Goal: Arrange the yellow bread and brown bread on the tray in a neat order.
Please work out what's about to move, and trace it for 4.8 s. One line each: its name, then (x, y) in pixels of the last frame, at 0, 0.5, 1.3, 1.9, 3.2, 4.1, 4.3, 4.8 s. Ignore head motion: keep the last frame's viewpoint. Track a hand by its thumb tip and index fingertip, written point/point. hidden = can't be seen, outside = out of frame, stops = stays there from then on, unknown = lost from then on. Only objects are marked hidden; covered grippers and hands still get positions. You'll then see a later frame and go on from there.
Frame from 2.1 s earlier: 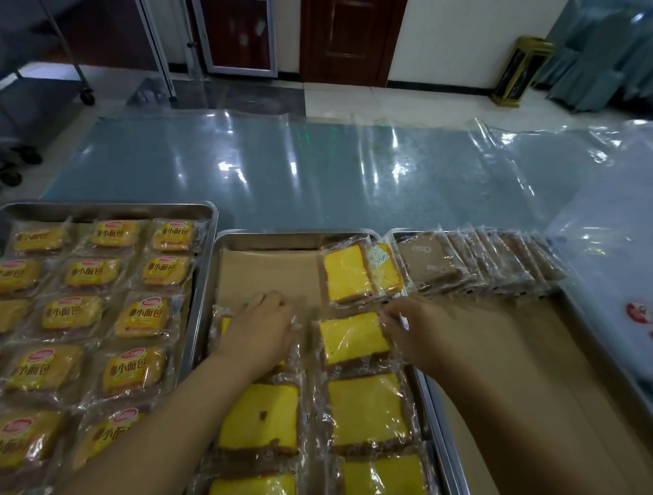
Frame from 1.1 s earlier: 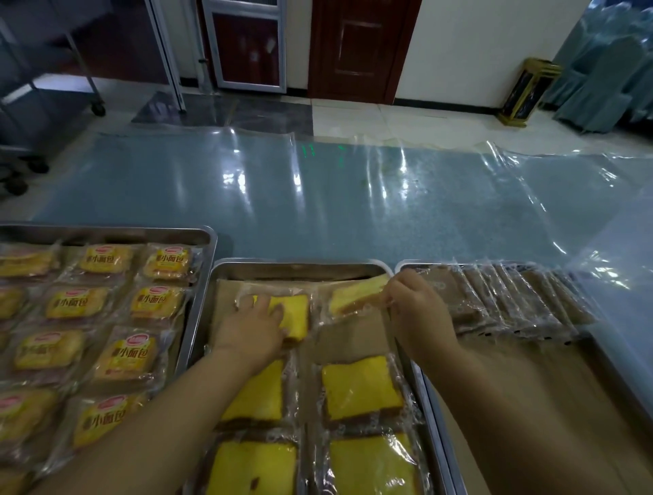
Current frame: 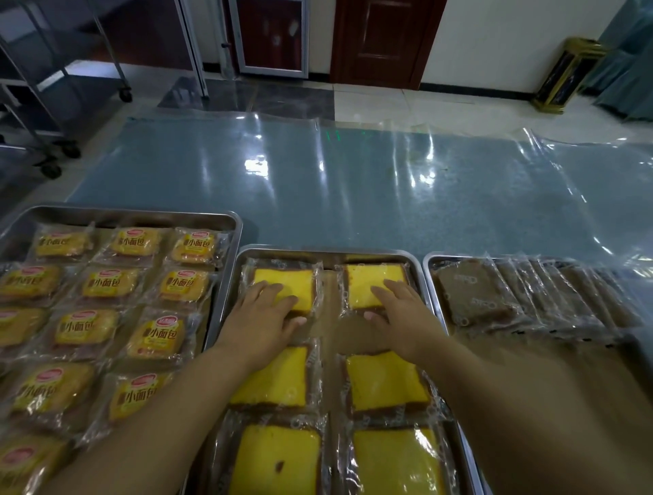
wrapped yellow bread slice: (270, 376) (272, 377) (270, 358) stops
wrapped yellow bread slice: (385, 381) (381, 379) (381, 357) stops
wrapped yellow bread slice with dark spot: (276, 461) (276, 461) (276, 461) (269, 437) (262, 450) stops
wrapped yellow bread slice: (398, 461) (398, 461) (398, 461) (388, 448) stops
wrapped brown bread slice: (474, 293) (474, 293) (474, 293) (474, 293) (474, 293) (474, 293) (476, 295) (508, 394)
wrapped brown bread slice: (515, 291) (515, 291) (515, 291) (515, 291) (515, 291) (515, 291) (510, 291) (580, 349)
left hand: (302, 315)/(298, 296) (304, 406)/(298, 379) (310, 439)/(306, 406) outside/(288, 442) outside/(375, 486) (484, 328)/(479, 289) (493, 335)/(482, 296) (545, 434)/(520, 402)
right hand: (366, 309)/(372, 281) (372, 407)/(365, 379) (393, 427)/(383, 399) (384, 484)/(373, 444) outside/(502, 487) (533, 317)/(533, 318) (543, 322)/(539, 322) outside

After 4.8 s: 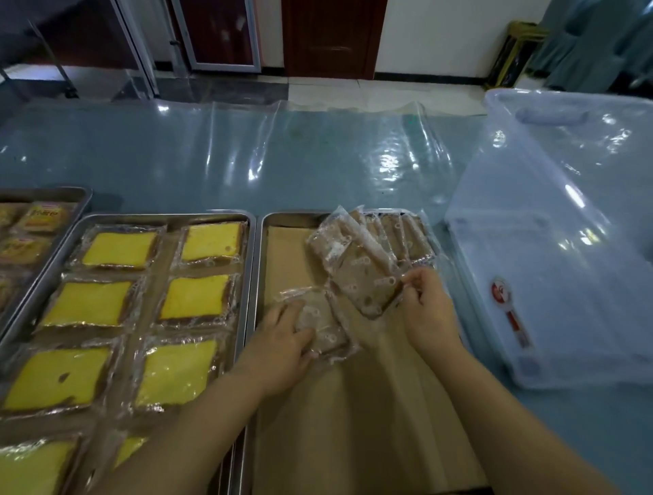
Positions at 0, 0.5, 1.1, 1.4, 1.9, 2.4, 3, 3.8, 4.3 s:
wrapped brown bread slice: (315, 324) (316, 369) (310, 398) (307, 424) (301, 448) stops
wrapped brown bread slice: (365, 277) (400, 367) (410, 395) (419, 426) (425, 442) stops
wrapped brown bread slice: (334, 240) (334, 240) (334, 240) (334, 240) (334, 240) (331, 256) (337, 251) (319, 328) (312, 343)
wrapped brown bread slice: (357, 230) (357, 230) (357, 230) (357, 230) (357, 230) (356, 244) (365, 253) (406, 325) (403, 337)
left hand: (319, 347)/(314, 326) (326, 393)/(324, 374) (323, 446)/(322, 409) (316, 480)/(324, 447) (321, 395)/(318, 377) (339, 296)/(334, 267) (326, 270)/(321, 246) (308, 338)/(312, 317) (315, 366)/(323, 345)
right hand: (407, 283)/(399, 283) (433, 351)/(435, 345) (415, 433)/(402, 413) (435, 475)/(414, 447) (412, 374)/(406, 362) (382, 252)/(387, 254) (387, 249)/(386, 250) (452, 342)/(438, 345) (404, 356)/(392, 334)

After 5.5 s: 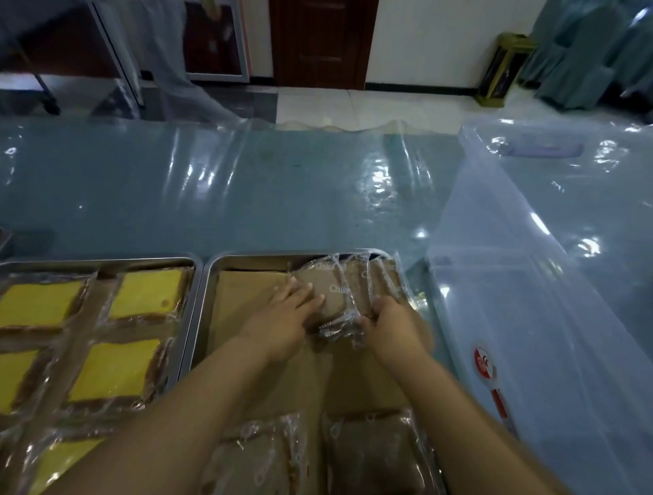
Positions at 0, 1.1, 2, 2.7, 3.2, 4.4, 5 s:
wrapped brown bread slice: (324, 291) (246, 383) (245, 378) (245, 378) (245, 378) hidden (253, 378)
wrapped brown bread slice: (356, 291) (259, 302) (256, 298) (252, 298) (252, 298) (256, 289) (254, 290)
wrapped brown bread slice: (381, 285) (381, 285) (356, 310) (349, 368) (349, 368) hidden (344, 368)
wrapped brown bread slice: (395, 280) (395, 280) (395, 280) (395, 280) (372, 292) (351, 288) (352, 289)
left hand: (301, 322)/(323, 285) (231, 387)/(242, 367) (282, 349)/(279, 298) (321, 395)/(334, 369) (300, 350)/(307, 330) (268, 310)/(275, 287) (259, 366)/(270, 341)
right hand: (356, 315)/(371, 318) (310, 342)/(285, 332) (389, 322)/(384, 305) (374, 382)/(364, 363) (401, 303)/(404, 295) (338, 303)/(336, 290) (341, 356)/(337, 334)

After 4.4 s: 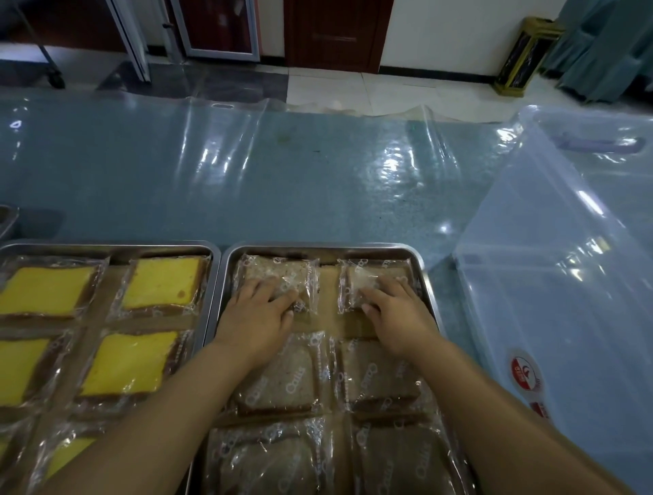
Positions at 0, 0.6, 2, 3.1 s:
wrapped brown bread slice: (267, 464) (267, 464) (267, 464) outside
wrapped brown bread slice: (403, 459) (403, 459) (403, 459) outside
wrapped brown bread slice: (281, 376) (281, 376) (267, 484) outside
wrapped brown bread slice: (381, 371) (381, 371) (408, 479) (411, 488)
wrapped brown bread slice: hidden (280, 382) (272, 362) (272, 362)
wrapped brown bread slice: hidden (372, 372) (388, 361) (388, 361)
left hand: (291, 306)/(297, 281) (283, 366)/(294, 340) outside/(299, 452) outside
right hand: (364, 301)/(360, 287) (369, 359)/(364, 335) (392, 494)/(388, 461) outside

